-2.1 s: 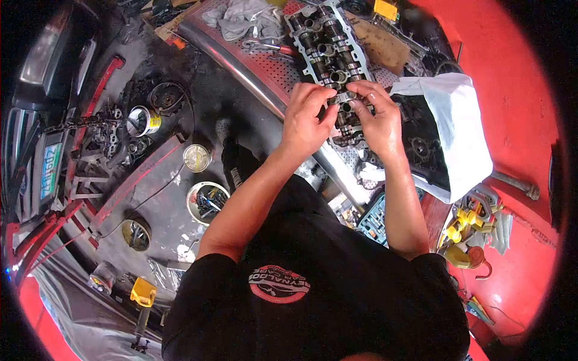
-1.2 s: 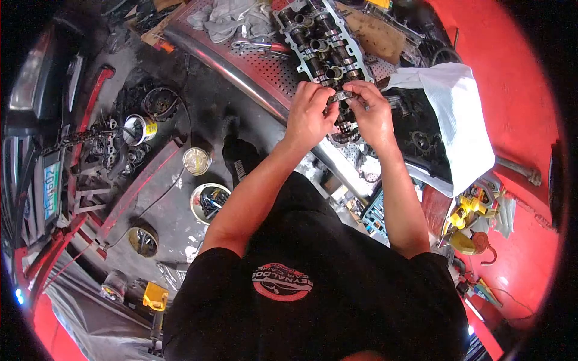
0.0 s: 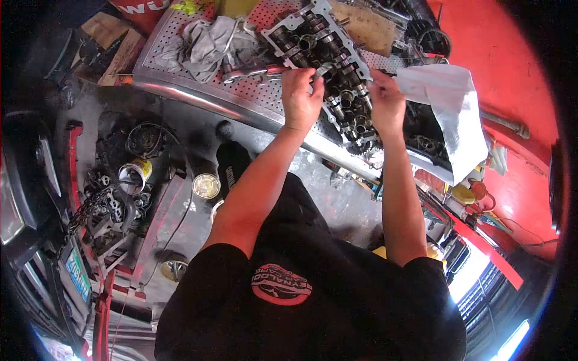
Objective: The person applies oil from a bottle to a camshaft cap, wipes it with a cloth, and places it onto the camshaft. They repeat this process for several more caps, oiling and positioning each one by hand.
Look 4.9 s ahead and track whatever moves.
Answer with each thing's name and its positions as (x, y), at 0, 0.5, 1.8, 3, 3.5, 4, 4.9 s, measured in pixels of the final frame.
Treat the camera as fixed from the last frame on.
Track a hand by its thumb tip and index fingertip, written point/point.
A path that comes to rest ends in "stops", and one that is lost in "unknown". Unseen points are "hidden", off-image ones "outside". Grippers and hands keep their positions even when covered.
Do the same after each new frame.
silver camshaft cap: (322, 69) (347, 74) hidden hidden hidden hidden hidden
left hand: (320, 80)/(314, 71) (345, 81)/(342, 74) (358, 102)/(354, 98) (349, 104)/(349, 89) outside outside outside
right hand: (369, 83)/(370, 72) (391, 123)/(392, 114) (371, 101)/(367, 97) (359, 91)/(363, 101) (370, 89)/(362, 102) (366, 95)/(355, 100) (368, 108)/(361, 103)

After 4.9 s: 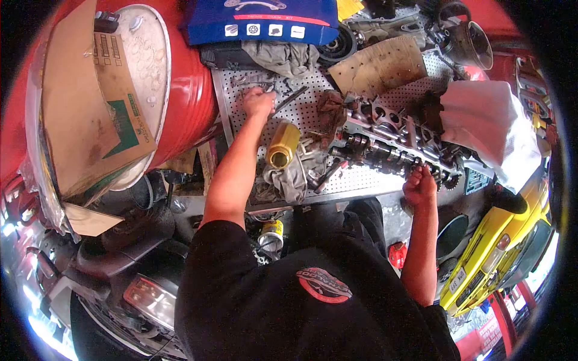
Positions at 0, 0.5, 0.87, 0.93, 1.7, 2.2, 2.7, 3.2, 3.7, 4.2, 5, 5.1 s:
silver camshaft cap: hidden (261, 98) (247, 111) (244, 117) (305, 244) (331, 264) (336, 240) (359, 188) (347, 187) (351, 193) stops
yellow oil bottle: (283, 145) (283, 145) (283, 145) (283, 145) (283, 145) (283, 145) (283, 145) (278, 150) (259, 123) (254, 95) (241, 102) (240, 102)
left hand: (274, 92)/(267, 93) (260, 105)/(252, 101) (249, 119)/(238, 118) (247, 125)/(235, 124) (308, 252)/(300, 249) (340, 265)/(331, 264) (339, 238)/(335, 227) (280, 187)/(266, 179) (267, 190)/(252, 188) (268, 177)/(249, 171) (266, 171)/(243, 169) (266, 170)/(242, 168)
right hand: (428, 164)/(420, 168) (427, 162)/(419, 169) (423, 160)/(415, 170) (423, 160)/(417, 168) (422, 153)/(416, 160) (415, 152)/(414, 158) (340, 249)/(332, 229) (365, 178)/(350, 177) (350, 177)/(340, 175) (356, 182)/(343, 186) stops

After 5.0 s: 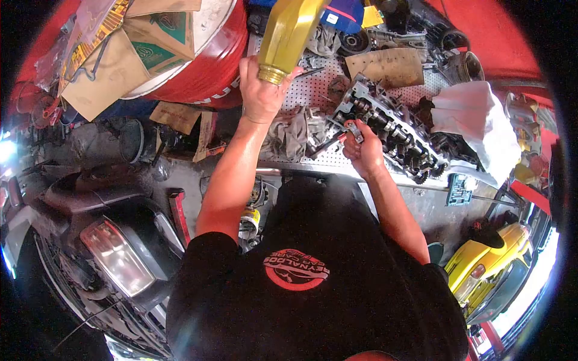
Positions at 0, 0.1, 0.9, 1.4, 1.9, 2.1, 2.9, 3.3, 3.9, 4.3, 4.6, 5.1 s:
silver camshaft cap: (354, 131) (354, 131) (355, 117) (351, 113) (354, 137) (367, 144) (366, 193) (372, 186) (386, 187) (386, 182) (385, 181) (371, 149)
yellow oil bottle: (289, 34) (289, 33) (295, 97) (290, 101) stops
left hand: (300, 71)/(286, 59) (302, 67)/(288, 54) (290, 114)/(282, 103) (319, 128)/(349, 102) (341, 165)/(351, 138) (356, 172)/(358, 154) (363, 201)/(358, 193) (369, 194)/(364, 185) (385, 194)/(379, 191) (388, 186)/(384, 184) (391, 188)/(385, 182) (372, 157)/(367, 150)
right hand: (358, 120)/(347, 124) (359, 120)/(347, 124) (366, 101)/(344, 107) (354, 97)/(345, 110) (361, 117)/(347, 129) (371, 143)/(365, 140) (369, 202)/(371, 188) (378, 189)/(372, 183) (391, 185)/(383, 181) (394, 184)/(389, 179) (394, 186)/(388, 181) (403, 161)/(399, 156)

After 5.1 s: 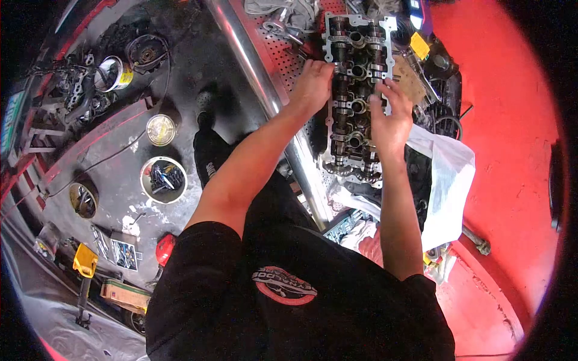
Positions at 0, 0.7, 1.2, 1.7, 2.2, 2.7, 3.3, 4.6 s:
crumpled grey cloth: (284, 11) (284, 11) (284, 11) (284, 11) (284, 11) (284, 11) (284, 11) outside
left hand: (329, 77)/(333, 65) (335, 75)/(333, 66) (334, 72)/(326, 70) (332, 73)/(327, 72) (333, 75)/(328, 75) (334, 74)/(333, 69) (331, 70)/(323, 73) outside
right hand: (375, 98)/(380, 87) (347, 76)/(345, 66) (349, 74)/(347, 66) (348, 74)/(345, 67) (346, 75)/(346, 70) (347, 74)/(347, 69) (348, 75)/(347, 72) outside

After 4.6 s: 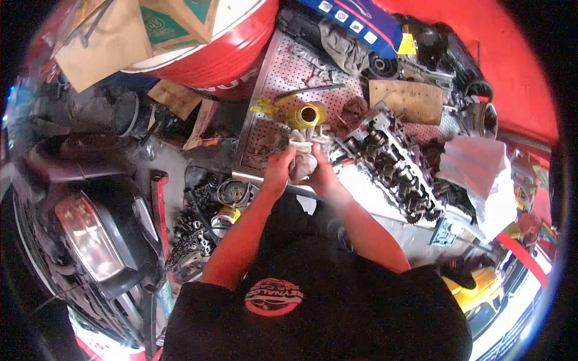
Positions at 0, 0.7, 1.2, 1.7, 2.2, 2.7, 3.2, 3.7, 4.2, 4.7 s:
silver camshaft cap: hidden hidden hidden (321, 58) (371, 96) (386, 142) (368, 125) (369, 162) (400, 225) (408, 246)
thin dark bolt: hidden hidden hidden hidden hidden hidden hidden (377, 148) (389, 228) (389, 225)
left hand: (296, 161)/(297, 159) (259, 106)/(258, 90) (314, 86)/(302, 82) (315, 63)/(318, 51) (334, 72)/(337, 48) (319, 75)/(322, 71) (339, 61)/(337, 51) (379, 142)/(379, 132) (397, 221)/(397, 217) (404, 240)/(401, 239)
right hand: (312, 147)/(297, 149) (315, 134)/(311, 140) (324, 169)/(336, 161) (363, 102)/(369, 94) (367, 104)/(374, 93) (379, 148)/(387, 141) (369, 132)/(368, 132) (375, 165)/(371, 169) (409, 225)/(405, 225) (414, 244)/(413, 244)

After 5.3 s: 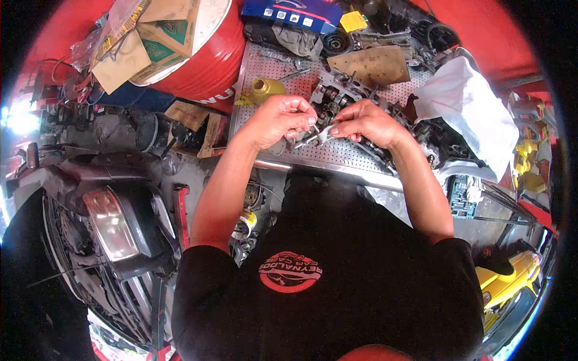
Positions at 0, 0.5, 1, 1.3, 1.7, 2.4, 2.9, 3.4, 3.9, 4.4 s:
silver camshaft cap: (325, 134) (292, 114) (275, 102) (275, 101) (281, 91) (319, 152) (298, 130) (285, 94) (301, 109) (301, 112)
thin dark bolt: (315, 128) (294, 106) (275, 85) (279, 87) hidden hidden hidden hidden hidden hidden
left hand: (311, 120)/(312, 120) (286, 111)/(286, 106) (272, 80)/(275, 72) (278, 84)/(279, 77) (272, 83)/(283, 80) (313, 156)/(314, 147) (289, 130)/(288, 124) (268, 72)/(270, 68) (283, 67)/(282, 66) (283, 67)/(284, 66)
right hand: (334, 133)/(334, 134) (300, 115)/(300, 115) (275, 105)/(281, 104) (274, 105)/(279, 104) (285, 102)/(285, 99) (322, 164)/(322, 155) (302, 143)/(303, 135) (288, 101)/(288, 95) (298, 113)/(300, 111) (299, 115)/(303, 113)

